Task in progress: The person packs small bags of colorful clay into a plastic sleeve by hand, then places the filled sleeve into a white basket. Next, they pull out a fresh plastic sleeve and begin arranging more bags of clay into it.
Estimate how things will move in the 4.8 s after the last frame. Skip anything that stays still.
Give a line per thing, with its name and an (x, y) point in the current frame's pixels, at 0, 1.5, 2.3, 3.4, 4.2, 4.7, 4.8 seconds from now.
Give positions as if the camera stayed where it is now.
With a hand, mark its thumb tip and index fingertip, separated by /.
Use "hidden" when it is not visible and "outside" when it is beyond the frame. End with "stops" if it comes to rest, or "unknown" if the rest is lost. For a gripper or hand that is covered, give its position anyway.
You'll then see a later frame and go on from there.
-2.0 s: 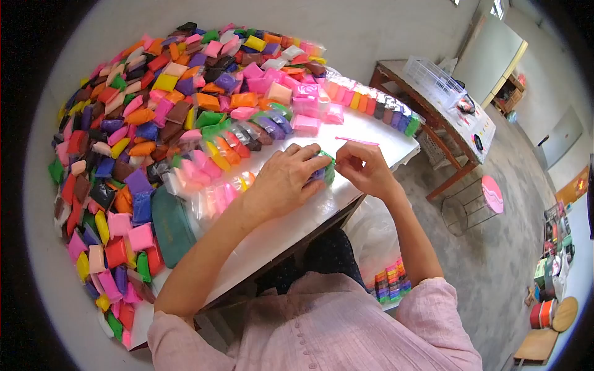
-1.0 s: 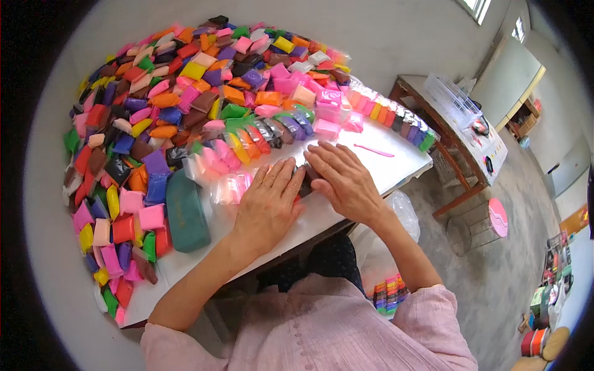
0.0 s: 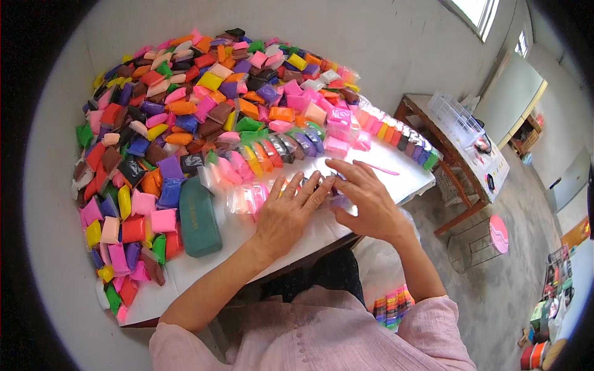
left hand: (311, 205)/(326, 179) (306, 209)/(324, 186) (307, 202)/(306, 190) (302, 215)/(302, 207) (290, 205)/(295, 174) stops
right hand: (338, 205)/(331, 179) (321, 174)/(316, 169) (326, 189)/(321, 183) (335, 216)/(333, 210) (337, 211)/(327, 203) (322, 202)/(315, 171) (319, 196)/(314, 159)

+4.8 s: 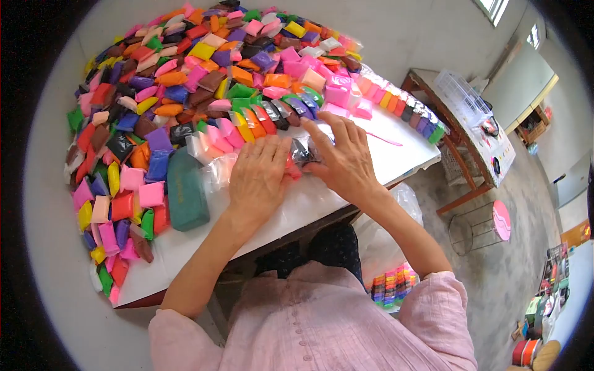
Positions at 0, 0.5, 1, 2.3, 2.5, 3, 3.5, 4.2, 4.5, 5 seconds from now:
clear plastic sleeve filled with colorful clay bags: (281, 160) (280, 161) (279, 160) (273, 164) stops
left hand: (284, 175)/(286, 139) (287, 176)/(286, 136) (288, 176)/(285, 135) (235, 186)/(188, 143) (232, 195)/(195, 136) (227, 188)/(207, 148) (233, 192)/(215, 147) (242, 190)/(219, 161) (241, 188)/(215, 171) (240, 185)/(217, 159)
right hand: (313, 164)/(306, 122) (325, 180)/(316, 124) (319, 168)/(306, 115) (255, 167)/(247, 153) (241, 166)/(233, 154) (252, 191)/(235, 183) (252, 188)/(238, 180) (242, 172)/(235, 163) (241, 183)/(232, 178) (250, 203)/(235, 192)

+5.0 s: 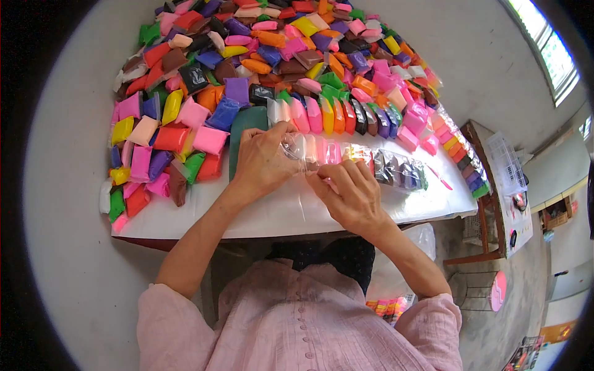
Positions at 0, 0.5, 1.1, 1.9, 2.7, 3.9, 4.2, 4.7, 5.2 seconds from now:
left hand: (313, 168)/(297, 134) (313, 170)/(295, 136) (311, 173)/(301, 133) (309, 167)/(298, 127) (316, 150)/(308, 113) (310, 183)/(287, 100) (309, 170)/(284, 104) (310, 167)/(293, 134) (302, 171)/(301, 134)
right hand: (321, 189)/(314, 174) (322, 193)/(315, 176) (325, 190)/(317, 175) (342, 139)/(345, 119) (346, 120)/(352, 123) (339, 149)/(342, 141) (336, 173)/(331, 162) (331, 196)/(321, 176) (334, 195)/(321, 174)

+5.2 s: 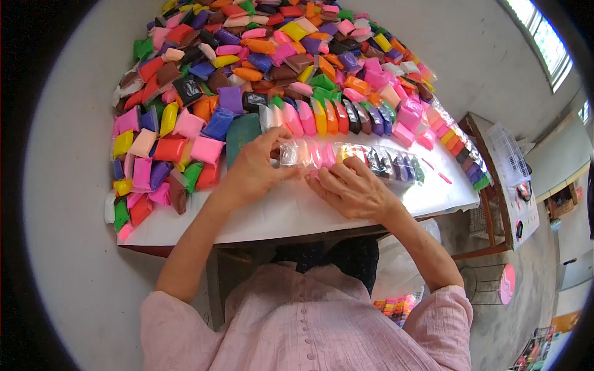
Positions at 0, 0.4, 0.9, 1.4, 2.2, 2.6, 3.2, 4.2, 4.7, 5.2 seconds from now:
clear plastic sleeve filled with colorful clay bags: (350, 160) (349, 160) (350, 158) (352, 156) (355, 155) (356, 155) (363, 156) stops
left hand: (296, 173)/(293, 137) (297, 180)/(289, 123) (286, 174)/(272, 165) (282, 170)/(274, 154) (297, 164)/(301, 124) (290, 168)/(302, 117) (312, 176)/(349, 121) (368, 173)/(388, 138) (373, 182)/(395, 142) (374, 174)/(386, 131)
right hand: (328, 195)/(314, 175) (330, 188)/(312, 170) (329, 187)/(318, 168) (332, 185)/(319, 165) (333, 184)/(329, 169) (337, 182)/(324, 163) (340, 190)/(334, 174) (409, 195)/(411, 185) (408, 196)/(409, 189) (405, 195)/(407, 190)

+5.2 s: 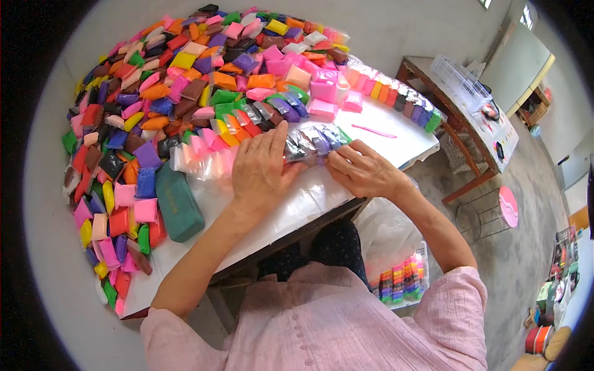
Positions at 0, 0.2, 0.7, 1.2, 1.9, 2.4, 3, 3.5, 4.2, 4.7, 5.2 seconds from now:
clear plastic sleeve filled with colorful clay bags: (275, 153) (275, 152) (273, 154) (276, 152) (269, 150) (295, 158) stops
left hand: (296, 166)/(285, 119) (297, 165)/(287, 117) (297, 166)/(284, 115) (296, 167)/(283, 115) (271, 167)/(253, 124) (259, 184)/(252, 137) (251, 189)/(264, 157) (250, 187)/(261, 159) (247, 190)/(258, 165) (248, 192)/(260, 166) (332, 178)/(342, 147)
right hand: (339, 174)/(338, 168) (344, 173)/(339, 165) (366, 167)/(352, 160) (332, 161)/(328, 115) (319, 161)/(317, 109) (338, 144)/(336, 120) (316, 166)/(306, 148) (297, 176)/(286, 157) (350, 162)/(356, 144) (378, 158)/(384, 148) (344, 167)/(347, 149)

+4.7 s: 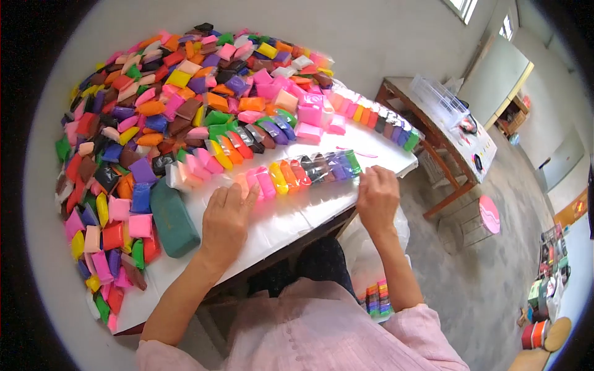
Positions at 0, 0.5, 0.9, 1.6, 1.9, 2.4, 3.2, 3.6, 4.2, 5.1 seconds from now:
clear plastic sleeve filled with colorful clay bags: (291, 176) (290, 176) (290, 175) (287, 177) (287, 178) (290, 175) (288, 176) (288, 198) (294, 197) (285, 199)
left hand: (243, 210)/(254, 185) (320, 196)/(330, 167) (284, 213)/(284, 183) (250, 234)/(220, 204) (266, 214)/(250, 178) (258, 217)/(254, 182) (251, 211)/(244, 178) (245, 228)/(238, 205) (249, 235)/(220, 196) (238, 239)/(223, 176)
right hand: (361, 177)/(367, 167) (331, 185)/(333, 169) (334, 185)/(334, 168) (335, 187)/(334, 170) (277, 198)/(270, 175) (338, 185)/(336, 168) (363, 173)/(377, 150) (342, 203)/(351, 180) (353, 206)/(363, 158) (309, 220)/(289, 158)

